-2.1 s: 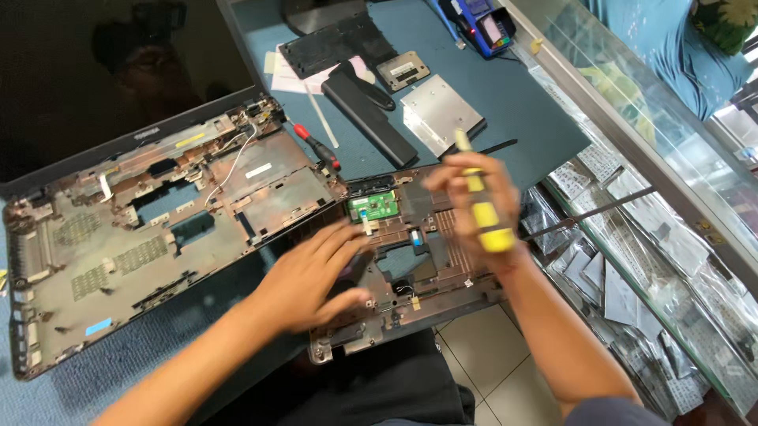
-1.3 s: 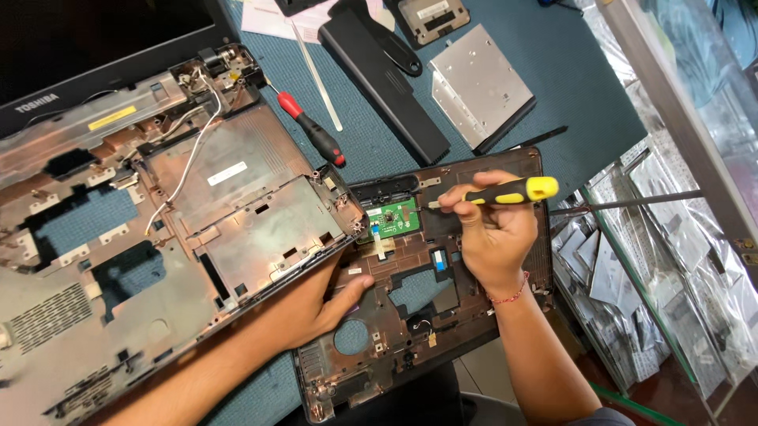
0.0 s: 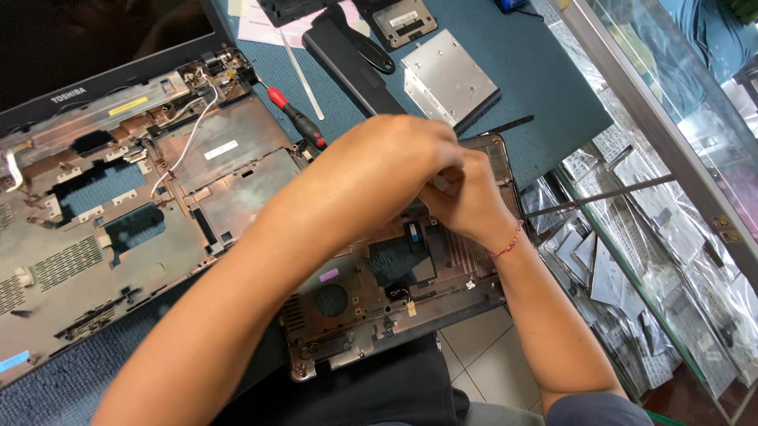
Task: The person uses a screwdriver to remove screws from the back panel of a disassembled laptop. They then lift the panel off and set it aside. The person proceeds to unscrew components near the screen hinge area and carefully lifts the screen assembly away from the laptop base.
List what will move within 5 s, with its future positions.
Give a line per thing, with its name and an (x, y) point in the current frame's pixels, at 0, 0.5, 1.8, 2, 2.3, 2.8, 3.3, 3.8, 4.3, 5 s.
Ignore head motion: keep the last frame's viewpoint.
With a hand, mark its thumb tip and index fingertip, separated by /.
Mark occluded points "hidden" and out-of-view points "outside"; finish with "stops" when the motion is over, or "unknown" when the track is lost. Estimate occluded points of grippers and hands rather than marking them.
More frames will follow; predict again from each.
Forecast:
left hand: (392, 193)/(436, 197) (425, 180)/(441, 191) (442, 152)/(437, 156) (466, 179)/(444, 134) (424, 172)/(443, 181) (419, 148)/(426, 160) (415, 174)/(436, 178) (432, 156)/(440, 162) (437, 177)/(463, 164) (449, 160)/(424, 157)
right hand: (418, 182)/(443, 197) (435, 192)/(445, 191) (427, 190)/(433, 177) (438, 178)/(438, 189) (434, 186)/(433, 167) (421, 180)/(430, 167) (430, 178)/(437, 166) (437, 181)/(451, 193) (440, 185)/(431, 184) (427, 188)/(434, 206)

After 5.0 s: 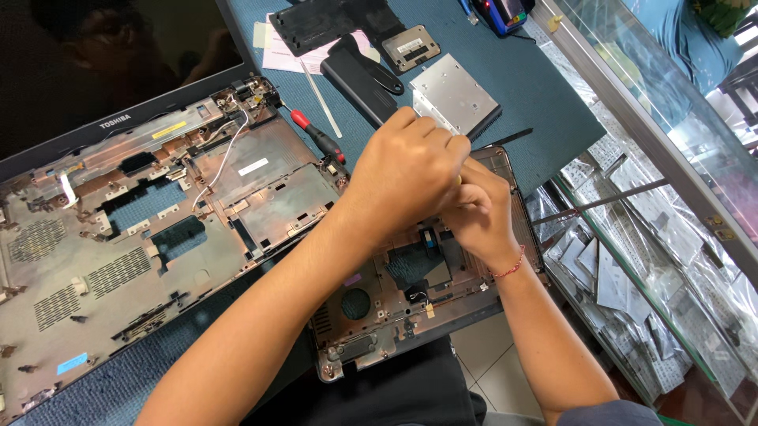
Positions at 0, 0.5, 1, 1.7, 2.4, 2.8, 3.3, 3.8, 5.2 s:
yellow and black screwdriver: hidden hidden (449, 167) (450, 180) hidden hidden (455, 183) (476, 174) (516, 171)
left hand: (464, 169)/(442, 167) (453, 174)/(452, 166) (471, 187)/(434, 152) (469, 192)/(439, 178) (462, 181)/(443, 178) (454, 190)/(501, 169) (470, 190)/(431, 183) (400, 200)/(400, 180) (430, 204)/(428, 199)
right hand: (443, 196)/(450, 212) (431, 198)/(425, 184) (438, 196)/(441, 159) (426, 198)/(433, 171) (430, 199)/(439, 186) (452, 195)/(448, 198) (437, 203)/(430, 201) (454, 196)/(472, 162) (509, 183)/(523, 156)

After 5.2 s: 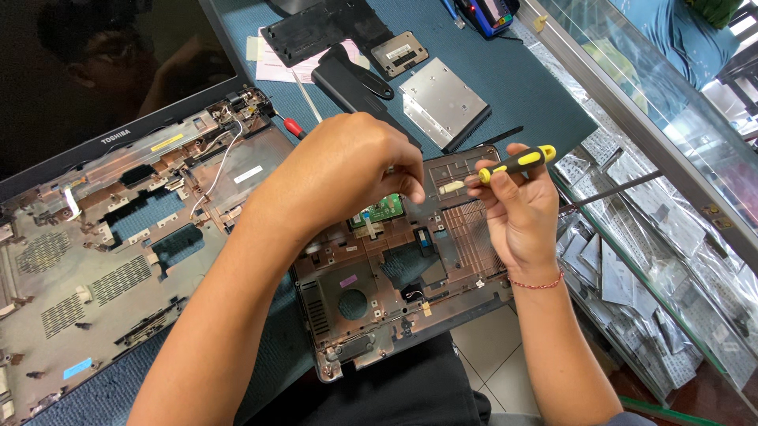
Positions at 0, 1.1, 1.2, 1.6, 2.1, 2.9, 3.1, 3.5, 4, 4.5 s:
yellow and black screwdriver: (503, 168) (508, 175) (511, 175) (509, 177) (428, 221) outside outside outside outside outside
small thin metal bracket: hidden (389, 221) (392, 219) hidden hidden hidden hidden hidden hidden outside
left hand: (418, 203)/(415, 198) (414, 195)/(422, 204) (419, 197)/(423, 204) (412, 198)/(417, 205) (293, 215)/(295, 218) outside outside outside outside outside
right hand: (497, 180)/(510, 153) (499, 190)/(512, 161) (504, 189)/(518, 159) (494, 196)/(519, 162) (421, 243)/(435, 204) outside outside outside outside outside

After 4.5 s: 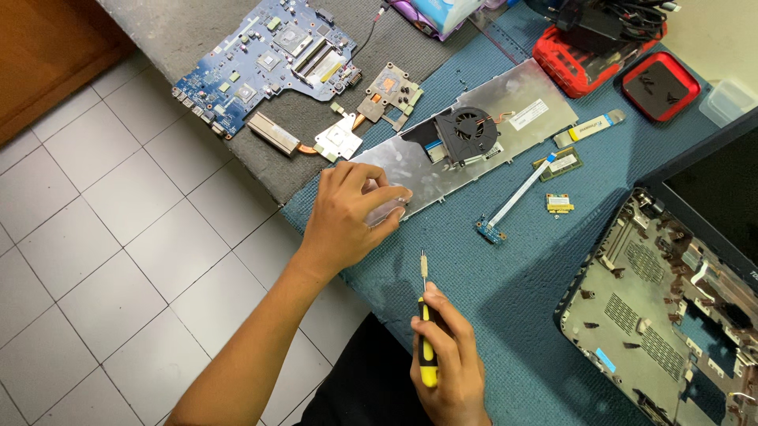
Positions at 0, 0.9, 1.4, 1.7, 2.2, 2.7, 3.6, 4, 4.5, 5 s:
yellow and black screwdriver: (426, 331) outside outside outside outside outside outside outside outside outside
left hand: (400, 210)/(407, 200) (491, 357)/(483, 357) outside outside outside outside outside outside outside outside
right hand: (419, 332)/(417, 326) outside outside outside outside outside outside outside outside outside

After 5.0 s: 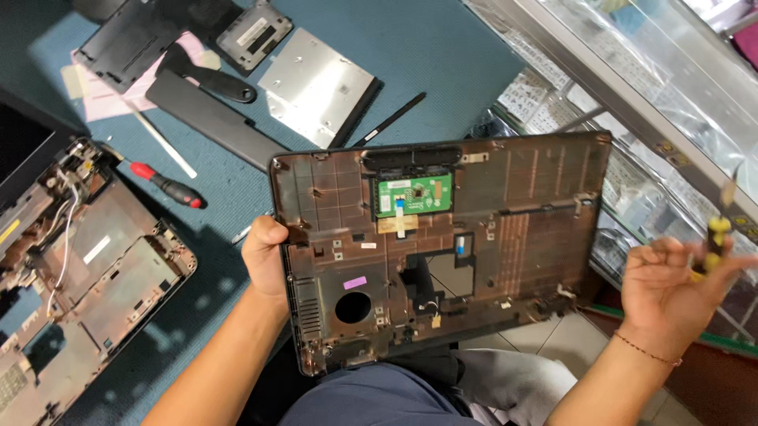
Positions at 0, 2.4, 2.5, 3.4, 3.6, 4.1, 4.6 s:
yellow and black screwdriver: (718, 237) hidden hidden (63, 197) (53, 196) (19, 154) (73, 203)
Toshiba laptop base with screen: outside outside outside (15, 315) (15, 315) (15, 314) (33, 304)
left hand: (283, 234)/(329, 203) outside outside outside outside outside outside

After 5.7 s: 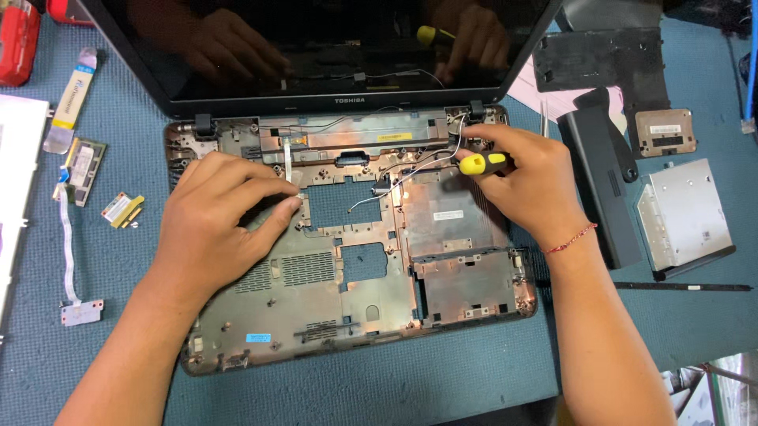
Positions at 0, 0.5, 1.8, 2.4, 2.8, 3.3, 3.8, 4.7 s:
yellow and black screwdriver: (482, 163) (464, 176) (483, 155) (561, 128) (536, 138) (492, 174) (483, 171) (485, 163)
thin white antenna wire: (415, 170) (406, 177) (437, 159) (598, 121) (518, 134) (439, 148) (424, 155) (422, 141)
left hand: (296, 196)/(293, 198) (301, 207)/(246, 134) (243, 174)/(252, 128) (250, 178)/(247, 129) (251, 178)/(246, 129) (251, 178)/(245, 127) (251, 178)/(246, 128) (249, 180)/(236, 125)
right hand: (462, 152)/(459, 134) (461, 170)/(442, 151) (480, 141)/(467, 134) (543, 102)/(533, 95) (509, 117)/(535, 106) (464, 169)/(461, 156) (462, 168)/(461, 148) (463, 153)/(479, 152)

